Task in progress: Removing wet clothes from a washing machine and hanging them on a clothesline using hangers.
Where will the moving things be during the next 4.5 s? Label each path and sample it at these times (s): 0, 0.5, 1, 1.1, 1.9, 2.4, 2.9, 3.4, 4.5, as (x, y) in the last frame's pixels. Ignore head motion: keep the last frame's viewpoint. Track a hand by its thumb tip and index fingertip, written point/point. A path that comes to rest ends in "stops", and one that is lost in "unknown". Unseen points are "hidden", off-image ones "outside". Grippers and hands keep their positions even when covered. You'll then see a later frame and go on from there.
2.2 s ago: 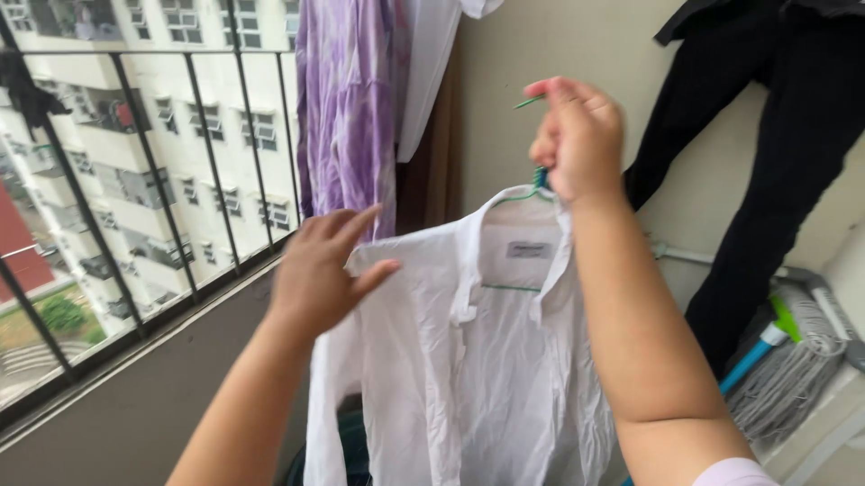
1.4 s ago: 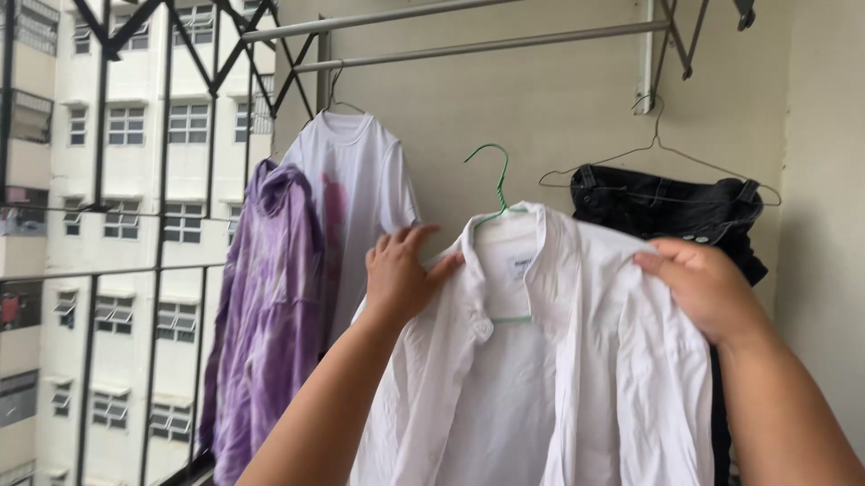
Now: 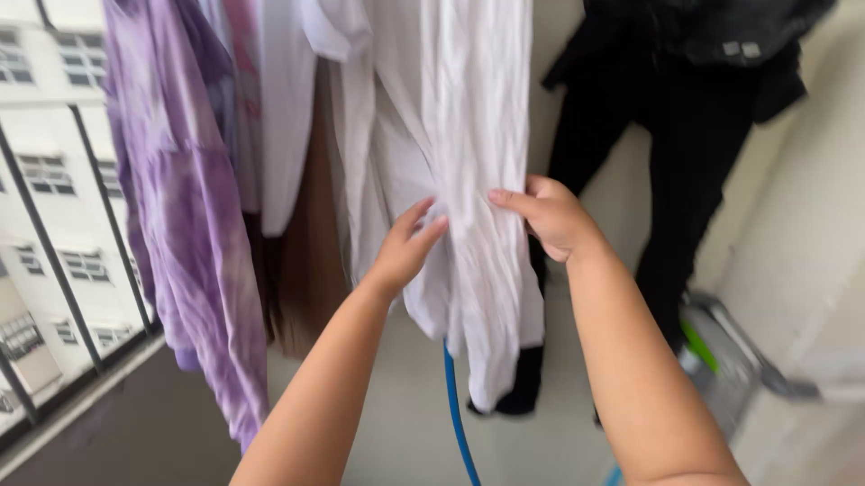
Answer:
white button-up shirt: (453, 162) (398, 260) (437, 316) stops
left hand: (441, 224)/(431, 205) (388, 276)/(384, 263) outside outside outside outside outside outside unknown
right hand: (497, 186)/(494, 173) (545, 390)/(540, 359) outside outside outside outside outside outside outside

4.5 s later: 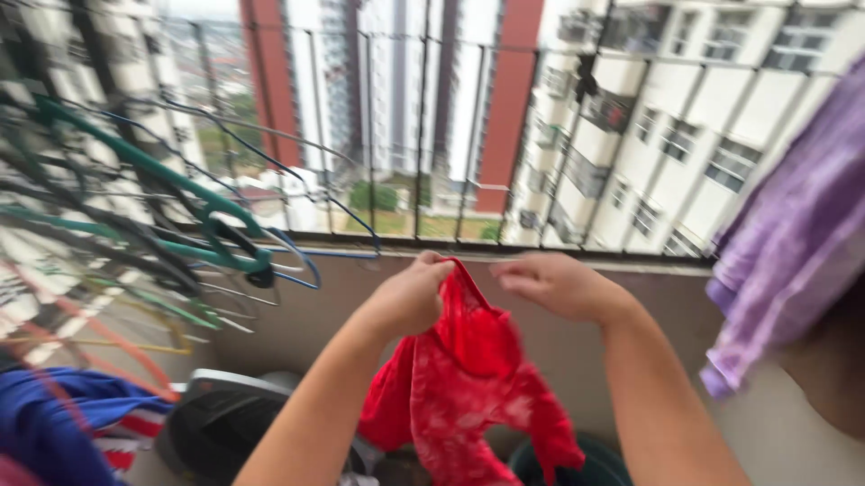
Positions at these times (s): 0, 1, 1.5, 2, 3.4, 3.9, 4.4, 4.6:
red patterned long-sleeve top: (466, 392) (381, 357) (371, 351) (356, 363) (446, 347) (612, 330) (645, 424) (707, 448)
blue wire hanger: (277, 196) (277, 196) (253, 206) (256, 206) (622, 327) (774, 362) (743, 312) (857, 342)
white wire hanger: (264, 139) (263, 109) (270, 154) (270, 154) (270, 154) hidden hidden hidden
left hand: (431, 294)/(450, 265) (358, 278)/(368, 244) (356, 275)/(383, 249) (342, 262)/(361, 237) (466, 279)/(489, 256) (679, 251)/(687, 244) (672, 279)/(677, 275) (757, 322)/(769, 318)
right hand: (518, 284)/(502, 276) (354, 111)/(349, 102) (317, 189)/(327, 172) (281, 197)/(297, 201) (729, 387)/(715, 384) (751, 432)/(687, 390) outside outside

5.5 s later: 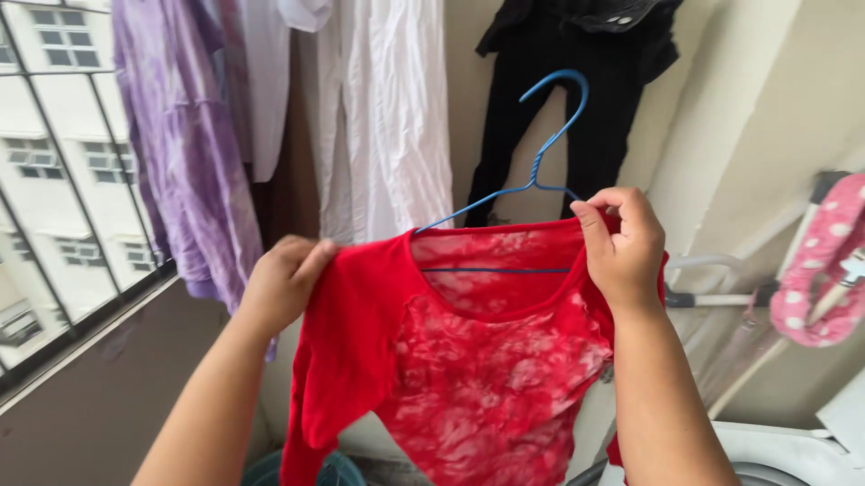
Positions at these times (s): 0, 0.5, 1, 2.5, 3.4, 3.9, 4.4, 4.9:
red patterned long-sleeve top: (480, 371) (597, 246) (579, 73) (522, 174) stops
blue wire hanger: (527, 216) (608, 125) outside hidden hidden hidden hidden hidden
dark gray garment: hidden hidden hidden outside outside outside outside (794, 366)
left hand: (337, 251)/(335, 262) (503, 133)/(496, 148) (507, 20)/outside (647, 444)/(664, 452) outside outside outside (618, 308)/(624, 326)
right hand: (578, 200)/(597, 204) (781, 172)/(767, 164) outside outside/(696, 473) outside outside outside outside

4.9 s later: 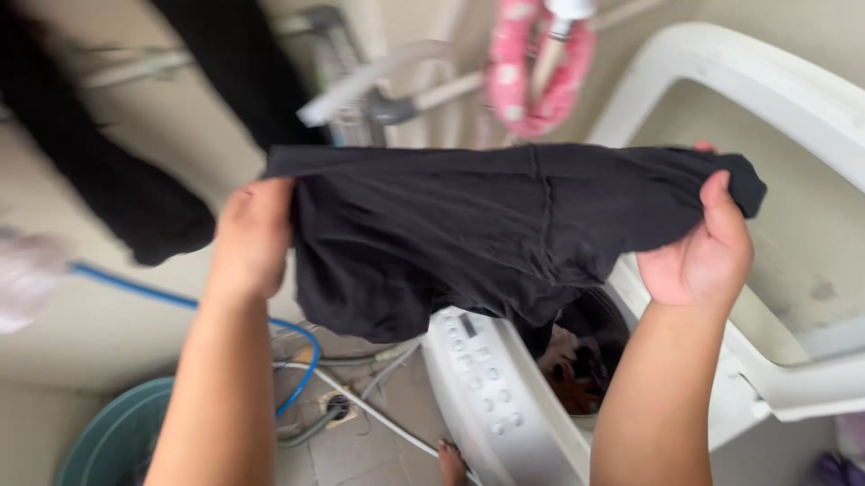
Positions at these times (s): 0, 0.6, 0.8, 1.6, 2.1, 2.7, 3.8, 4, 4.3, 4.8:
dark gray garment: (473, 229) outside outside outside outside outside outside outside outside outside
left hand: (283, 173)/(306, 195) (65, 472)/(65, 441) outside outside outside unknown
right hand: (718, 176)/(692, 150) outside outside outside outside unknown

